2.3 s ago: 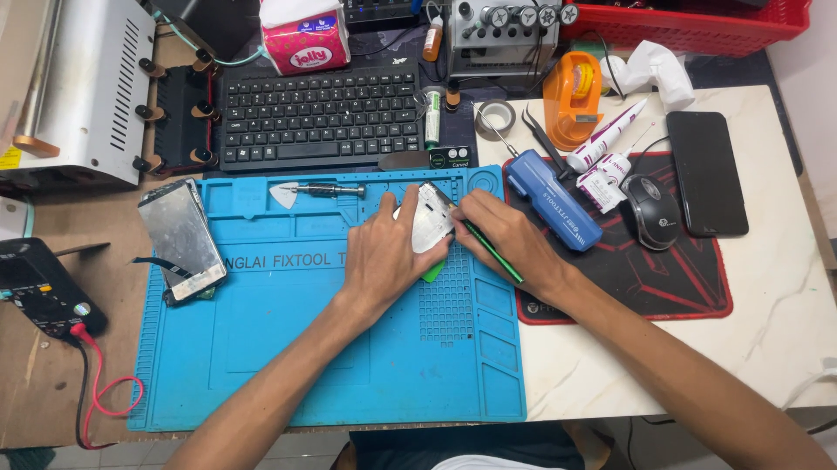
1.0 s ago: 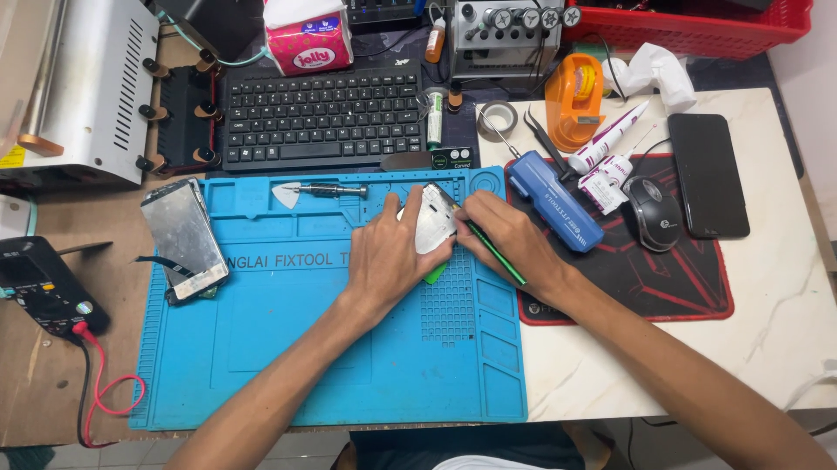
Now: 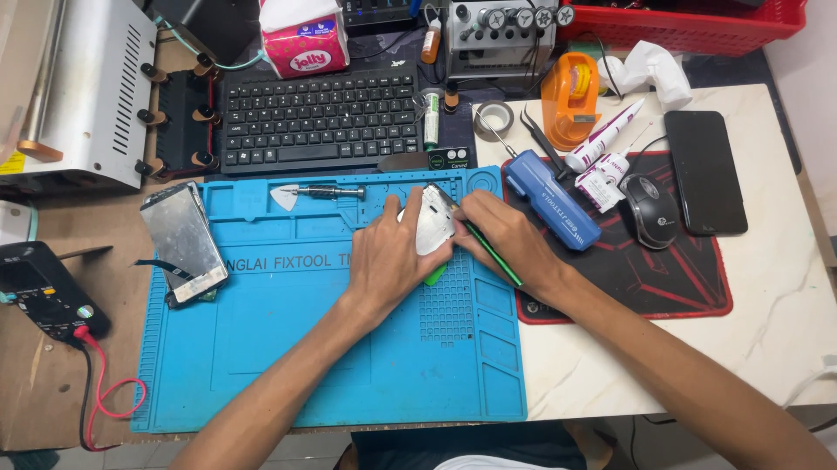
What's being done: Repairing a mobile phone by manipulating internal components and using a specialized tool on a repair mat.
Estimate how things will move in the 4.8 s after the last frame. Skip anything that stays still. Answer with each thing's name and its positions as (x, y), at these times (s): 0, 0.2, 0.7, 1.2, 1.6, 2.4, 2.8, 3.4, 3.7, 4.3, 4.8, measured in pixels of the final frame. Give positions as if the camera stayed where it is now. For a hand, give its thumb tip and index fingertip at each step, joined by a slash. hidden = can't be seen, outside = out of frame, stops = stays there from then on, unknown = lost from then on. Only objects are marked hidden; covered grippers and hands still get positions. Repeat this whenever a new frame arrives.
silver phone frame with black edges: (420, 234) (421, 235) (421, 233) (421, 234) (420, 233) (422, 235) (423, 236) (425, 236) (424, 237) (427, 236) (438, 240)
green-handled precision knife: (485, 245) (484, 241) (493, 256) (488, 248) (492, 256) (494, 256) (486, 245) (492, 249) (488, 243) (509, 244) (514, 232)
left hand: (463, 238)/(418, 191) (463, 238)/(418, 192) (462, 236)/(420, 190) (461, 235)/(418, 190) (463, 237)/(419, 191) (465, 238)/(420, 190) (464, 239)/(422, 191) (464, 240)/(424, 192) (466, 240)/(424, 192) (464, 244)/(428, 188) (451, 222)/(450, 183)
right hand: (454, 220)/(459, 225) (453, 218)/(457, 222) (460, 226)/(467, 229) (455, 219)/(461, 226) (456, 227)/(465, 230) (459, 226)/(466, 228) (452, 218)/(458, 222) (457, 221)/(465, 223) (454, 217)/(459, 219) (472, 201)/(471, 197) (469, 196)/(463, 186)

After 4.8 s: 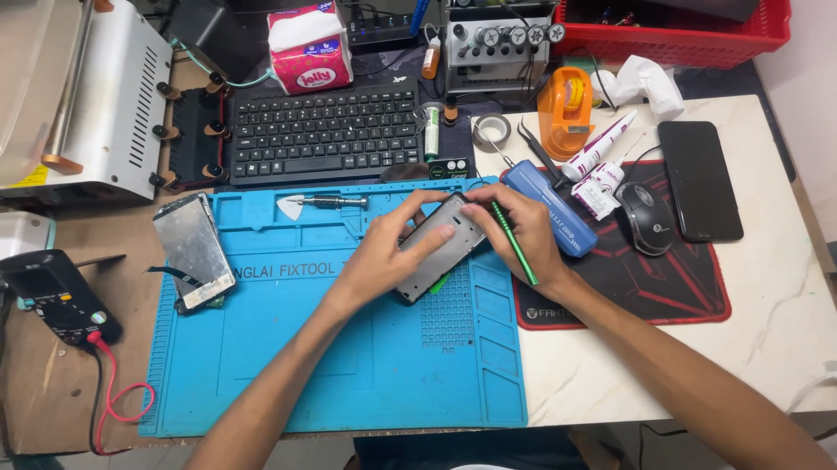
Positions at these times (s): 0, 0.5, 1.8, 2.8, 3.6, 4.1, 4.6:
silver phone frame with black edges: (438, 247) (421, 254) (402, 243) (403, 248) (409, 246) (406, 242) (376, 218)
green-handled precision knife: (511, 239) (505, 234) (455, 214) (457, 221) stops
left hand: (450, 229)/(449, 192) (419, 211)/(450, 200) (411, 199)/(410, 177) (417, 209)/(417, 188) (416, 207)/(412, 185) (415, 208)/(407, 182) (366, 180)/(368, 152)
right hand: (467, 204)/(461, 195) (455, 204)/(454, 192) (417, 180)/(416, 176) (427, 190)/(427, 187) (430, 186)/(427, 183) (434, 185)/(431, 183) (427, 191)/(426, 193)

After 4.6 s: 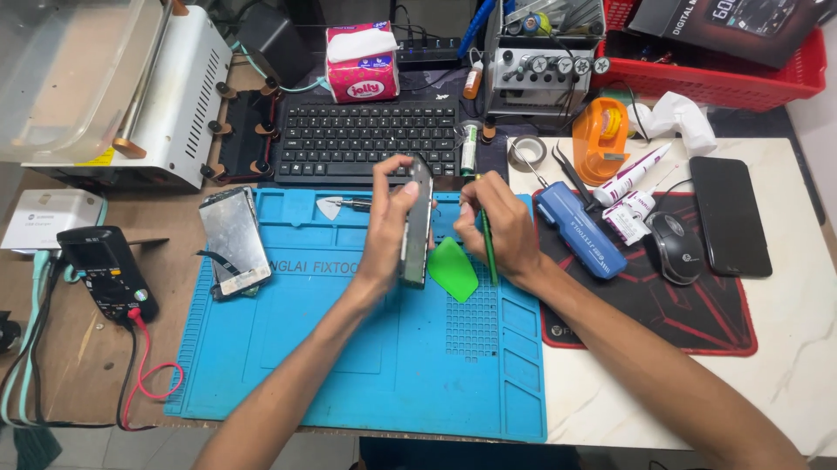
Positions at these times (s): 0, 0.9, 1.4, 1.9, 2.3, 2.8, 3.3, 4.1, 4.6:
silver phone frame with black edges: (417, 223) (385, 215) (405, 231) (426, 243) (435, 251) (436, 255) (436, 257) (427, 251) (424, 250)
green-handled precision knife: (488, 238) (463, 239) (507, 199) (498, 213) (485, 231) (485, 238) (487, 240) (509, 220) (513, 215)
left hand: (414, 187)/(414, 161) (364, 175)/(405, 159) (398, 186)/(429, 170) (425, 200)/(451, 187) (441, 207)/(456, 193) (448, 210)/(460, 195) (448, 213)/(460, 196) (435, 213)/(458, 189) (431, 211)/(459, 190)
right hand: (464, 203)/(463, 205) (438, 219)/(441, 214) (450, 177)/(449, 158) (456, 180)/(454, 179) (462, 191)/(472, 195) (466, 195)/(475, 196) (470, 194)/(477, 200) (470, 187)/(471, 188) (468, 186)/(468, 186)

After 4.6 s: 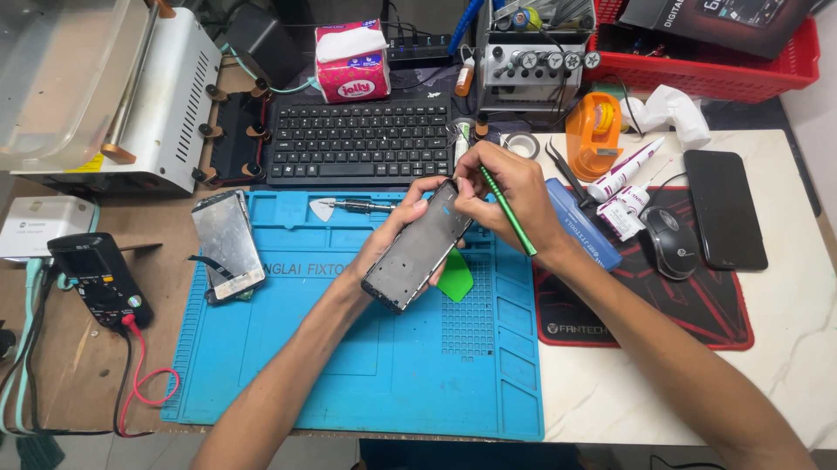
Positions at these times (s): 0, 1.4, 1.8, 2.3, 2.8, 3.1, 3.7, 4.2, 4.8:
silver phone frame with black edges: (417, 245) (369, 212) (370, 212) (367, 209) (366, 206) (386, 216) (423, 243) (432, 251) (428, 252)
green-handled precision knife: (505, 208) (492, 200) (460, 235) (472, 222) (481, 212) (494, 196) (488, 210) (484, 229) (485, 227)
left hand: (423, 206)/(450, 184) (355, 164)/(397, 139) (357, 167)/(398, 139) (353, 165)/(393, 136) (350, 164)/(386, 133) (368, 175)/(402, 145) (419, 207)/(439, 176) (437, 217)/(449, 185) (428, 219)/(445, 187)
right hand: (459, 180)/(460, 180) (462, 180)/(473, 201) (454, 216)/(441, 202) (456, 210)/(447, 211) (449, 197)/(452, 209) (451, 168)/(449, 169) (443, 175)/(443, 173) (458, 185)/(460, 188) (459, 186)/(457, 188)

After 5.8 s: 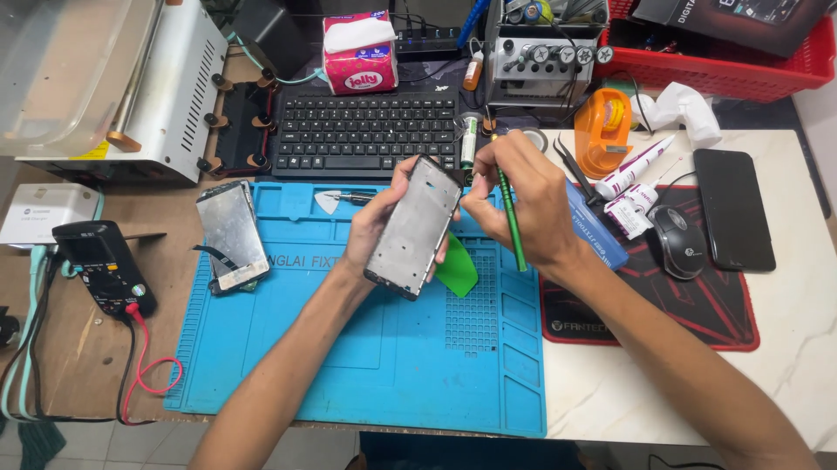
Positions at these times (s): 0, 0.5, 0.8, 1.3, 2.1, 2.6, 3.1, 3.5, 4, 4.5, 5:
silver phone frame with black edges: (415, 227) (391, 215) (390, 213) (396, 220) (410, 172) (399, 192) (398, 191) (402, 195) stops
green-handled precision knife: (510, 215) (485, 223) (477, 229) (522, 182) (539, 167) (518, 184) (515, 187) (504, 199) (498, 219) (490, 220) (489, 214)
left hand: (403, 183)/(433, 161) (375, 163)/(435, 151) (373, 163)/(427, 148) (388, 174)/(435, 152) (448, 227)/(465, 197) (432, 200)/(433, 148) (432, 193)/(456, 169) (441, 195)/(468, 196) (439, 203)/(458, 182) (429, 209)/(436, 155) (434, 207)/(437, 150)
right hand: (480, 175)/(480, 177) (463, 208)/(470, 213) (462, 213)/(455, 209) (472, 149)/(469, 173) (469, 154)/(466, 150) (466, 167)/(462, 174) (474, 171)/(469, 174) (466, 186)/(462, 183) (470, 184)/(470, 186) (466, 185)/(470, 186) (456, 185)/(463, 189)

